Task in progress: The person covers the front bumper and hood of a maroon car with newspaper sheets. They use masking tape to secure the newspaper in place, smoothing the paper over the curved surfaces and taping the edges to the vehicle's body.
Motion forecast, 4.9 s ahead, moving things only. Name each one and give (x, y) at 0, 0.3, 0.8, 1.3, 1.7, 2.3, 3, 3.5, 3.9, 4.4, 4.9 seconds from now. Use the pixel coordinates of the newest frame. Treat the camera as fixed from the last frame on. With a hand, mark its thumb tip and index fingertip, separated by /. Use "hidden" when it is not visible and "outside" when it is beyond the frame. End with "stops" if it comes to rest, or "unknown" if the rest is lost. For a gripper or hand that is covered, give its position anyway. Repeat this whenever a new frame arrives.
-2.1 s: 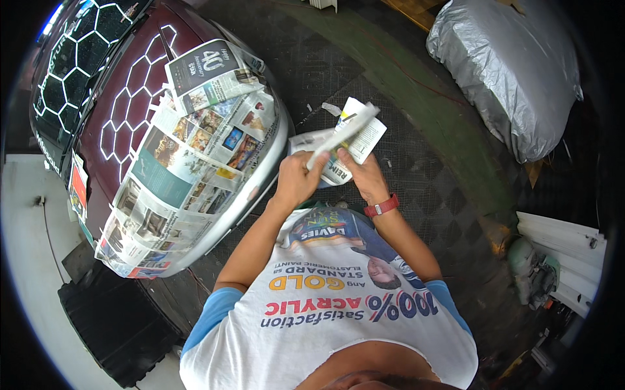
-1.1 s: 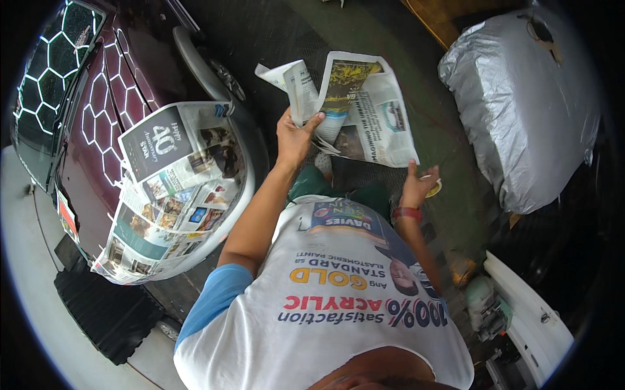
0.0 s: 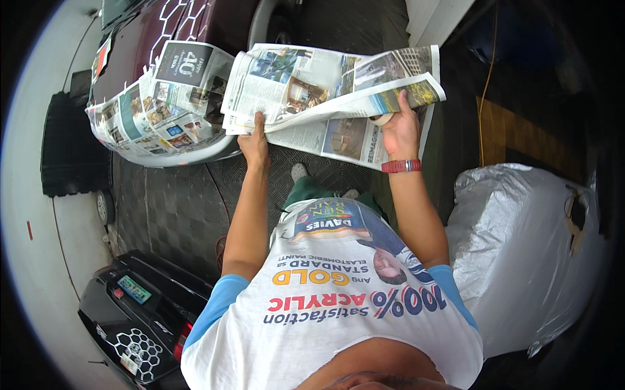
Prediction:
large double-page newspaper sheet: (337, 102) (307, 117) (301, 79) (291, 23) (334, 23) (354, 51) (333, 46) (344, 107) (288, 117) (291, 118) (305, 122)
single newspaper page: (283, 86) (258, 74) (254, 81) (215, 51) (188, 27) (151, 18) stops
roll of masking tape: (383, 118) (413, 95) hidden hidden hidden hidden (377, 4) (485, 75) (386, 71) (314, 82) (340, 83)
left hand: (260, 113)/(257, 113) (261, 98)/(260, 101) (253, 93)/(253, 87) (171, 39)/(168, 28) (128, 46)/(126, 47) (145, 54)/(135, 65) (305, 29)/outside (237, 101)/(243, 86) (238, 57)/(237, 49) (301, 74)/(304, 60) (285, 79)/(291, 61)
right hand: (403, 92)/(395, 84) (365, 100)/(387, 83) (322, 75)/(318, 71) outside (427, 14)/(424, 13) (424, 9)/(422, 8) (389, 11)/(403, 27) (467, 78)/(470, 76) (372, 81)/(396, 55) (301, 101)/(325, 58) (338, 86)/(341, 87)

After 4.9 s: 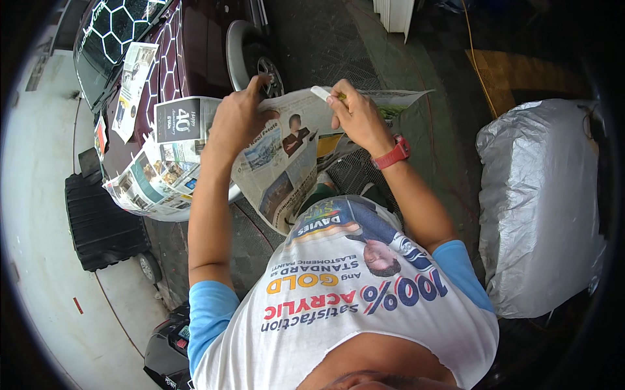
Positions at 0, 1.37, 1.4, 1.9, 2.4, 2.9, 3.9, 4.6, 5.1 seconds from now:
large double-page newspaper sheet: (308, 146) (288, 152) (288, 152) (293, 144) (311, 117) (312, 155) (289, 191) (151, 160) (169, 82)
roll of masking tape: (327, 97) (385, 99) (385, 99) (379, 78) (370, 83) (358, 90) (248, 129) (225, 103) (254, 143)
left hand: (274, 112)/(272, 93) (237, 111)/(236, 105) (237, 111)/(236, 105) (213, 119)/(207, 115) (266, 82)/(236, 62) (307, 122)/(304, 120) (251, 213)/(249, 211) (119, 107)/(118, 103) (236, 67)/(237, 61)
right hand: (326, 100)/(330, 100) (382, 102)/(377, 80) (382, 100)/(376, 80) (378, 74)/(382, 79) (311, 50)/(314, 41) (366, 79)/(368, 76) (258, 158)/(258, 154) (196, 121)/(201, 123) (232, 129)/(232, 137)

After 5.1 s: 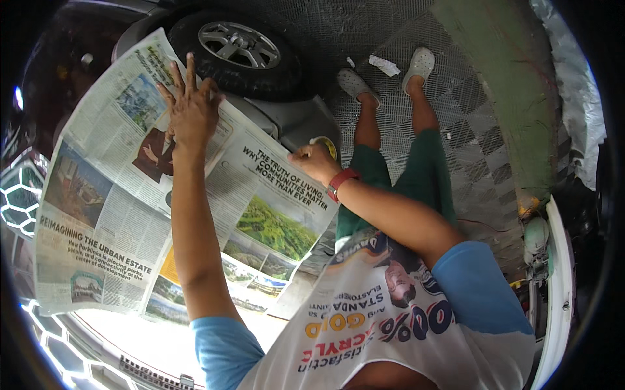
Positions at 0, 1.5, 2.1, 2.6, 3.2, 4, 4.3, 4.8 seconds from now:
large double-page newspaper sheet: (176, 200) (201, 185) (209, 185) (219, 185) (208, 185) stops
roll of masking tape: (323, 151) (312, 152) (316, 148) (316, 150) (313, 145) (312, 145) (311, 146) (308, 149)
left hand: (218, 96)/(211, 88) (227, 118)/(227, 97) (239, 121)/(241, 117) (246, 120)/(247, 119) (237, 121)/(238, 118) (242, 144)/(256, 130) (246, 147)/(258, 133) (269, 142)/(261, 136)
right hand: (287, 158)/(292, 162) (284, 164)/(285, 169) (289, 164)/(293, 170) (292, 171)/(297, 175) (290, 166)/(291, 169) (289, 164)/(290, 167) (287, 162)/(290, 168) (285, 161)/(286, 169)

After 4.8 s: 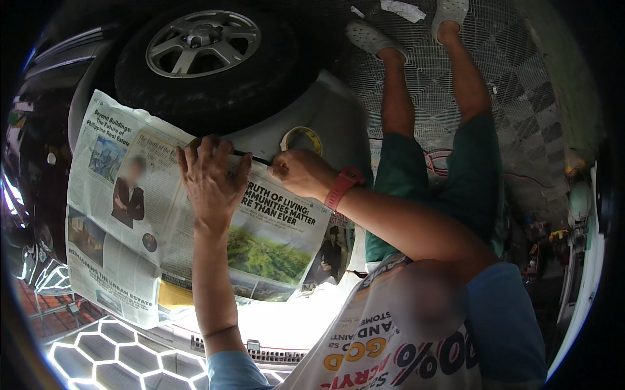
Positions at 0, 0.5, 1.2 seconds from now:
roll of masking tape: (301, 145) (310, 149) (311, 156)
left hand: (240, 156)/(228, 151) (248, 163)/(247, 156) (263, 165)/(247, 157)

